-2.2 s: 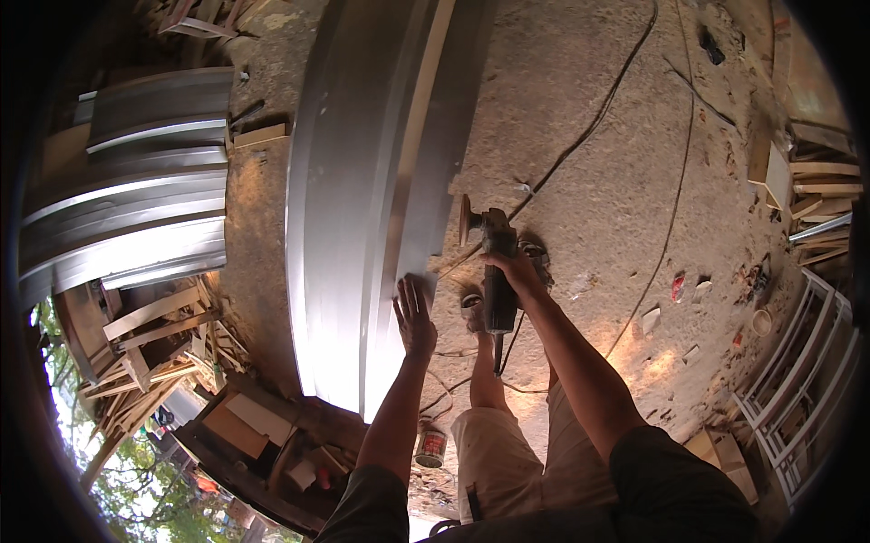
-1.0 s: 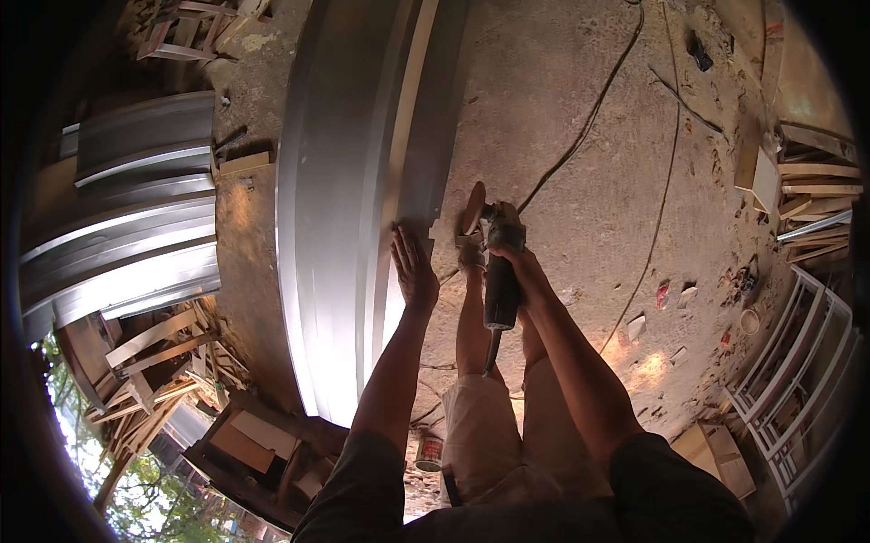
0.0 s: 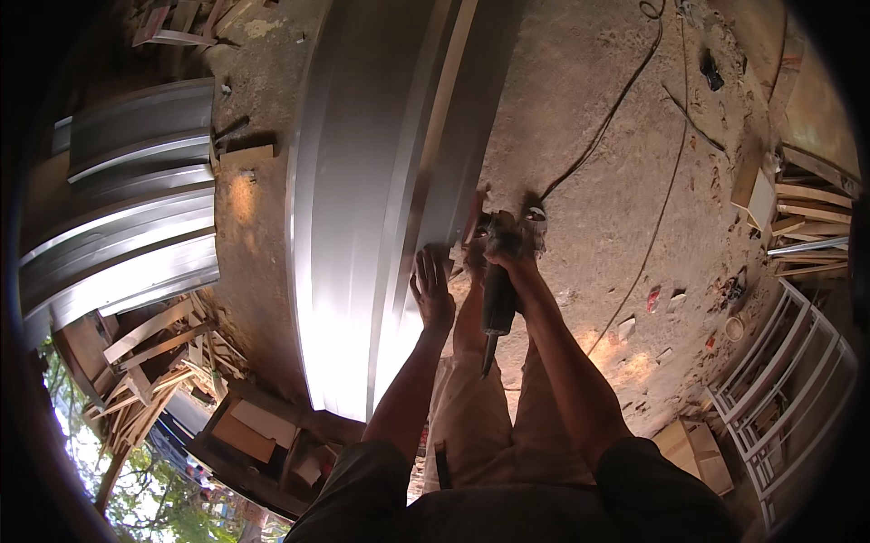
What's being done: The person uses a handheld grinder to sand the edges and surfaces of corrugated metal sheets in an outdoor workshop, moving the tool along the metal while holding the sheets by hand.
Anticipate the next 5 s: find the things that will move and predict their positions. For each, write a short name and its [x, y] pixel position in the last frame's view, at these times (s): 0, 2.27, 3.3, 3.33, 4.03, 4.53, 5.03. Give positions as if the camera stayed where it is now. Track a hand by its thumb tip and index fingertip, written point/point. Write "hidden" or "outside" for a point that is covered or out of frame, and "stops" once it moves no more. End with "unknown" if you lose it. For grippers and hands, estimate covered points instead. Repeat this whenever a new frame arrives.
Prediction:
black corded angle grinder: [500, 269] [497, 269] [502, 239] [501, 240] [506, 228] [494, 259] [501, 239]
right hand: [491, 255]/[491, 256] [488, 256]/[486, 260] [488, 227]/[492, 222] [487, 227]/[490, 225] [490, 214]/[494, 218] [481, 247]/[490, 238] [487, 225]/[491, 226]

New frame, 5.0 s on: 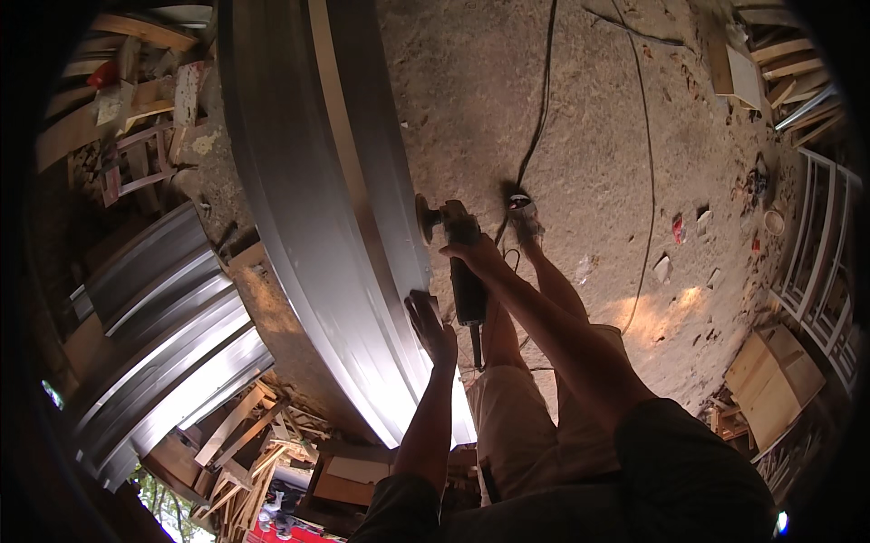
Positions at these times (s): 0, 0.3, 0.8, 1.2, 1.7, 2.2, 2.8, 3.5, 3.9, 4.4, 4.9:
black corded angle grinder: [465, 258] [461, 228] [453, 198] [477, 282] [525, 214] [486, 278] [475, 184] [554, 157] [551, 121] [482, 86] [474, 60]
left hand: [437, 327]/[417, 294] [438, 326]/[418, 294] [437, 329]/[417, 295] [441, 324]/[421, 295] [443, 329]/[417, 303] [442, 334]/[415, 305] [440, 334]/[414, 306] [455, 302]/[411, 280] [421, 200]/[377, 171] [358, 64]/[315, 22] [333, 67]/[313, 37]
right hand: [443, 252]/[452, 249] [437, 220]/[446, 218] [430, 193]/[438, 192] [461, 273]/[467, 269] [508, 234]/[523, 193] [490, 285]/[467, 263] [481, 200]/[464, 159] [540, 171]/[562, 132] [532, 114]/[543, 107] [471, 69]/[477, 87] [461, 42]/[464, 61]

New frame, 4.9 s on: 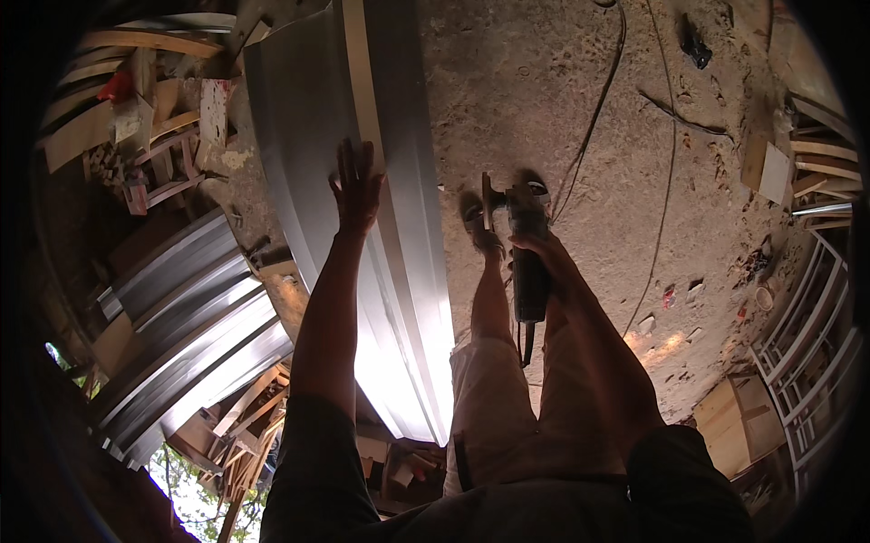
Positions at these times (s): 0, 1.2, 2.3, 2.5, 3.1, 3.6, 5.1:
black corded angle grinder: [527, 247] [495, 234] [502, 176] [500, 162] [497, 133] [496, 159] [495, 254]
left hand: [395, 175]/[374, 141] [424, 204]/[398, 143] stops
right hand: [521, 234]/[519, 233] [488, 220]/[486, 232] [491, 163]/[490, 175] [488, 149]/[487, 162] [484, 119]/[484, 133] [487, 144]/[485, 157] [491, 243]/[489, 252]

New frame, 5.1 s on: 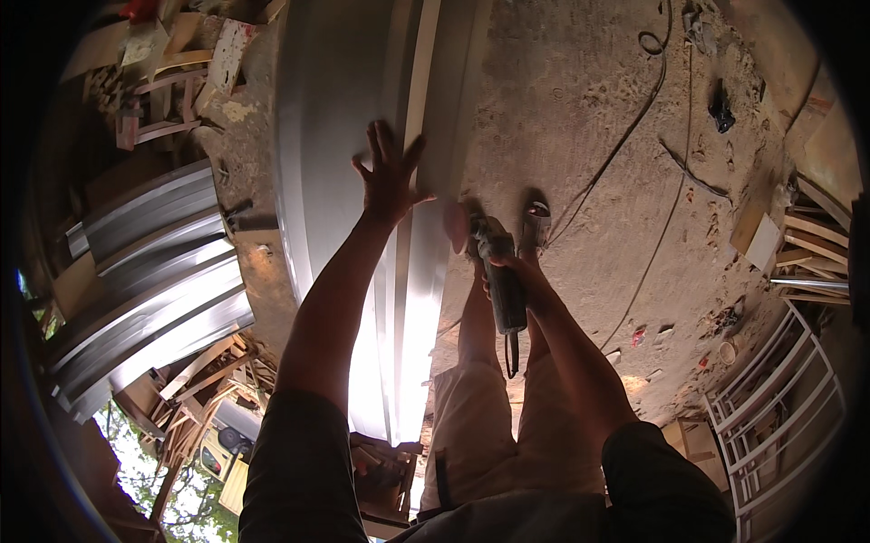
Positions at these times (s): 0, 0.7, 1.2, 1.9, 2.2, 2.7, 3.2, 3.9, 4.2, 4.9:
black corded angle grinder: [498, 269] [490, 302] [524, 296] [585, 188] [577, 117] [558, 60] [554, 64] [547, 68] [545, 64] [538, 71]
left hand: [434, 198]/[424, 134] [433, 197]/[423, 133] [433, 192]/[420, 132] [466, 6]/outside [472, 6]/outside [478, 5]/[476, 7] [487, 6]/[483, 8] [478, 9]/[473, 11] stops
right hand: [497, 258]/[490, 265] [484, 297]/[478, 307] [528, 282]/[520, 284] [587, 171]/[566, 184] [578, 99]/[559, 115] [552, 36]/[540, 61] [549, 44]/[538, 64] [540, 49]/[531, 64] [536, 44]/[528, 61] [531, 48]/[522, 65]

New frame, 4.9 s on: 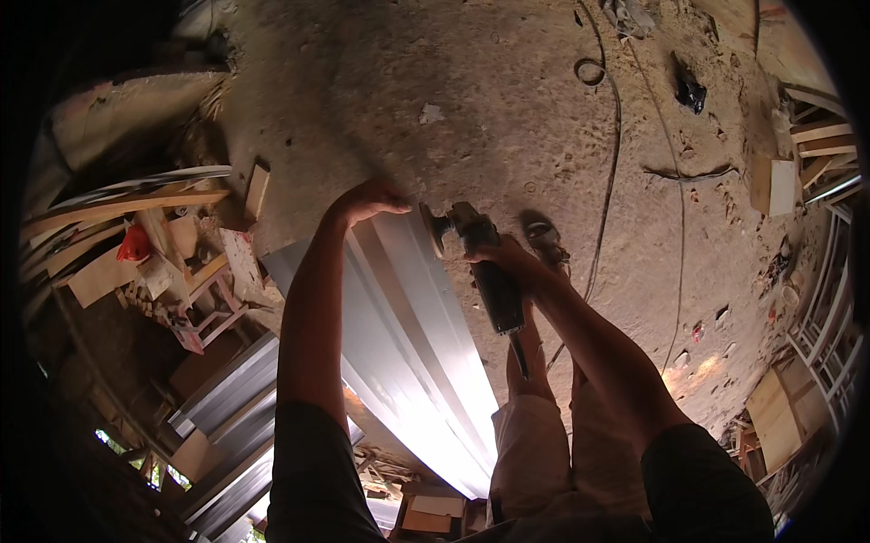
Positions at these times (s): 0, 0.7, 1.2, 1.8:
black corded angle grinder: [488, 265] [508, 338] [522, 364] [525, 353]
left hand: [410, 211]/[406, 206] [406, 206]/[398, 208] [408, 206]/[394, 210] [455, 265]/[444, 256]
right hand: [471, 256]/[475, 256] [495, 330]/[497, 334] [508, 354]/[513, 352] [512, 345]/[515, 347]

